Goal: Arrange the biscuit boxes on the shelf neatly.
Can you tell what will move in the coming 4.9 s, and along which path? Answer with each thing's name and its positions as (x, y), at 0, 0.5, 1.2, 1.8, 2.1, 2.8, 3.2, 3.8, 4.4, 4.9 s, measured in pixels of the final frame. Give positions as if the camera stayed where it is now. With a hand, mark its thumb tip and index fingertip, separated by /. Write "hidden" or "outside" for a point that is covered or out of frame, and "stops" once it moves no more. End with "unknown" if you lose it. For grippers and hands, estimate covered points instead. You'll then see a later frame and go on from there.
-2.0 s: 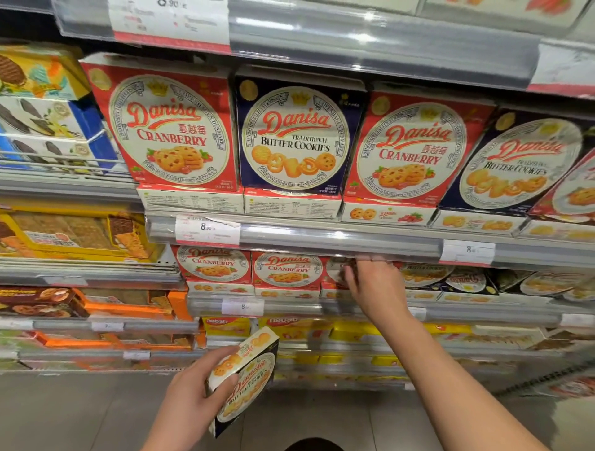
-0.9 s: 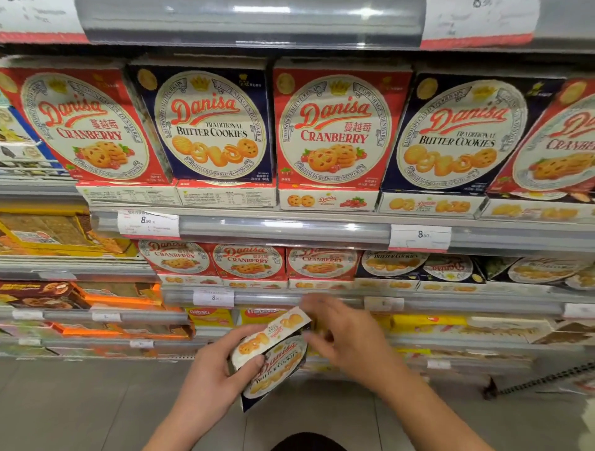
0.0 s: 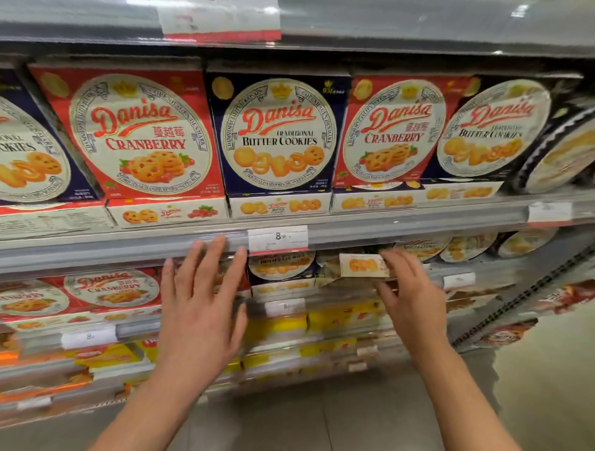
navy Danisa butter cookies box: (353, 268) (350, 260) (339, 261) (350, 256) stops
red Danisa cranberry cookies box: (395, 130) (395, 130) (395, 130) (395, 130) (389, 141) (395, 149) (375, 213) (205, 271) (210, 275) (195, 260)
navy Danisa butter cookies box: (23, 149) (23, 149) (23, 149) (23, 149) (23, 149) (23, 149) (23, 149) (13, 148) (24, 204) (59, 295)
left hand: (240, 307)/(234, 253) (238, 305)/(233, 250) (242, 304)/(234, 249) (238, 309)/(237, 247) (237, 322)/(237, 249) (242, 314)/(239, 249) (231, 294)/(229, 240) outside outside outside
right hand: (377, 285)/(383, 254) (363, 262)/(373, 245) (342, 250)/(364, 270) (376, 232)/(380, 209) (384, 164)/(417, 92) (428, 167)/(441, 104) (390, 215)/(393, 171) (192, 270)/(203, 234) (189, 263)/(204, 234) (136, 249)/(159, 214)

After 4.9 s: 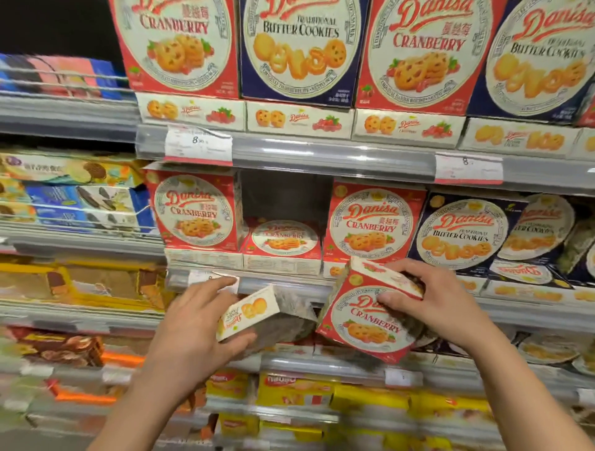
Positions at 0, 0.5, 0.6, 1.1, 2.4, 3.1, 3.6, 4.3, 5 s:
red Danisa cranberry cookies box: (370, 312) (301, 227) (289, 221) (294, 247) (439, 325) (348, 250) (277, 229) (278, 218) (284, 221)
navy Danisa butter cookies box: (265, 318) (256, 345) (258, 343) (262, 345) (309, 327) (281, 351) (273, 363) (268, 365) (303, 372)
left hand: (254, 339)/(238, 310) (244, 361)/(233, 336) (245, 358)/(235, 336) (246, 357)/(237, 332) (313, 329)/(310, 295) (270, 369)/(261, 339) (258, 371)/(251, 350) (263, 372)/(250, 351) (306, 378)/(294, 342)
right hand: (378, 296)/(380, 275) (302, 221)/(321, 188) (286, 216)/(302, 184) (288, 242)/(300, 207) (450, 313)/(459, 286) (354, 245)/(369, 203) (269, 226)/(283, 193) (284, 228)/(290, 173) (306, 378)/(318, 333)

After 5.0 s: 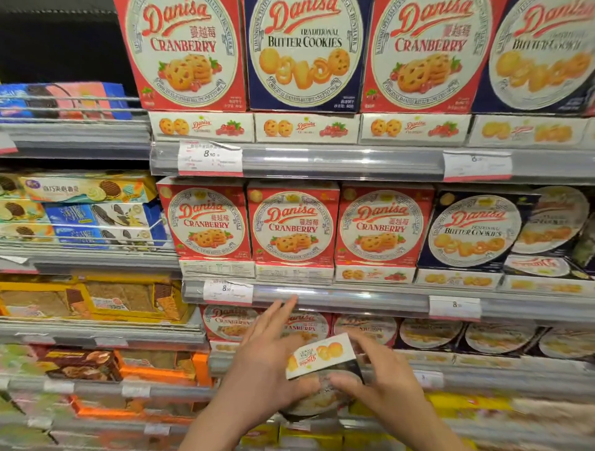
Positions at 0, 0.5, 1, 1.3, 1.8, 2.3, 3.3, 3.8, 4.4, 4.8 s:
navy Danisa butter cookies box: (321, 377) (374, 362) (385, 367) (405, 359) (483, 371) outside (573, 241) (567, 238) stops
left hand: (325, 382)/(310, 346) (187, 248)/(160, 232) (189, 249)/(168, 233) (318, 320)/(314, 304) (465, 387)/(443, 357) (526, 363)/(503, 322) (448, 366)/(443, 315) (454, 364)/(440, 315) stops
right hand: (326, 382)/(335, 336) (392, 372)/(407, 340) (404, 375)/(420, 344) (430, 366)/(446, 340) (514, 369)/(530, 324) outside (578, 251)/outside (564, 244)/(590, 189) outside outside

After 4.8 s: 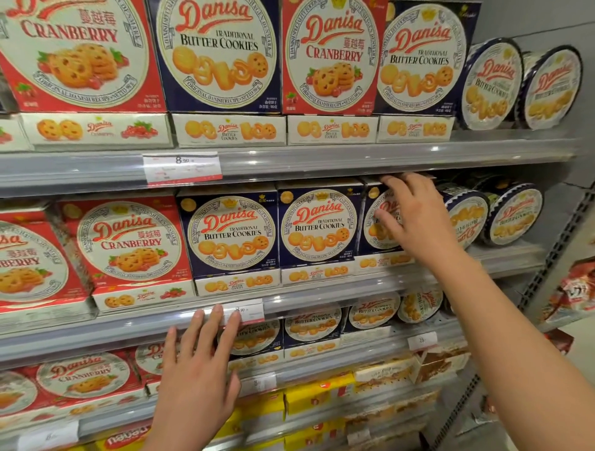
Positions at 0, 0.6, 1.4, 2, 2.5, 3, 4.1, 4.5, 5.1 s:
navy Danisa butter cookies box: (390, 218) (388, 219) (376, 212) stops
red Danisa cranberry cookies box: (330, 51) (330, 51) (330, 51) (326, 54) (339, 48) (323, 122) (112, 200) (115, 199) (125, 205)
left hand: (234, 375)/(230, 322) (232, 383)/(231, 321) (166, 232)/(162, 187) (136, 222)/(131, 170) (142, 222)/(132, 171) (137, 217)/(137, 176) outside outside outside
right hand: (379, 210)/(389, 179) (380, 215)/(387, 179) (352, 159)/(358, 123) (311, 28)/outside (328, 20)/outside (292, 48)/(286, 22) (69, 129)/(103, 115) (81, 131)/(112, 113) (94, 148)/(109, 121)

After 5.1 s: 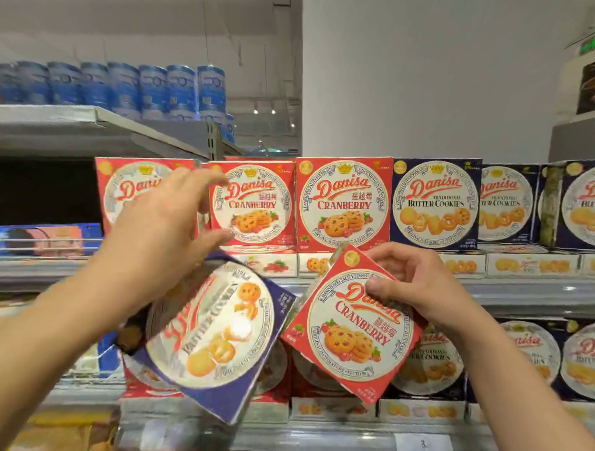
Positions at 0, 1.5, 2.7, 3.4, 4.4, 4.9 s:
red Danisa cranberry cookies box: (358, 325) (248, 201) (251, 203) (250, 219) hidden hidden
navy Danisa butter cookies box: (209, 330) hidden hidden hidden outside outside
left hand: (232, 239)/(223, 182) (207, 340)/(200, 295) (209, 346)/(203, 297) (225, 358)/(205, 301) outside outside
right hand: (366, 286)/(365, 263) (219, 162)/(232, 137) (240, 219)/(231, 150) outside/(282, 416) outside outside

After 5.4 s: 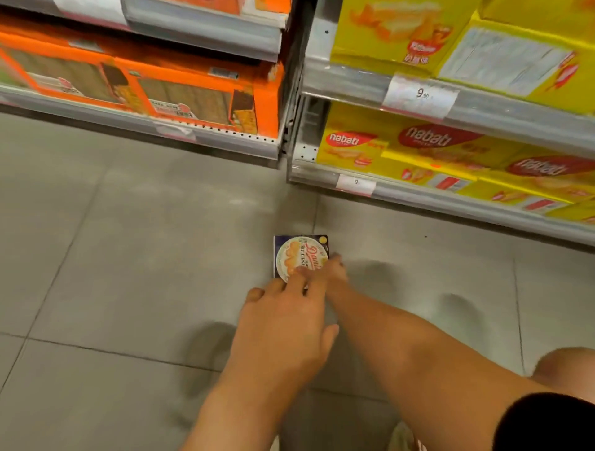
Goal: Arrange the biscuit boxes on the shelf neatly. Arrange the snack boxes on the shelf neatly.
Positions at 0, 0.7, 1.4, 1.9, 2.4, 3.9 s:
right hand: (293, 272)/(327, 262) outside unknown

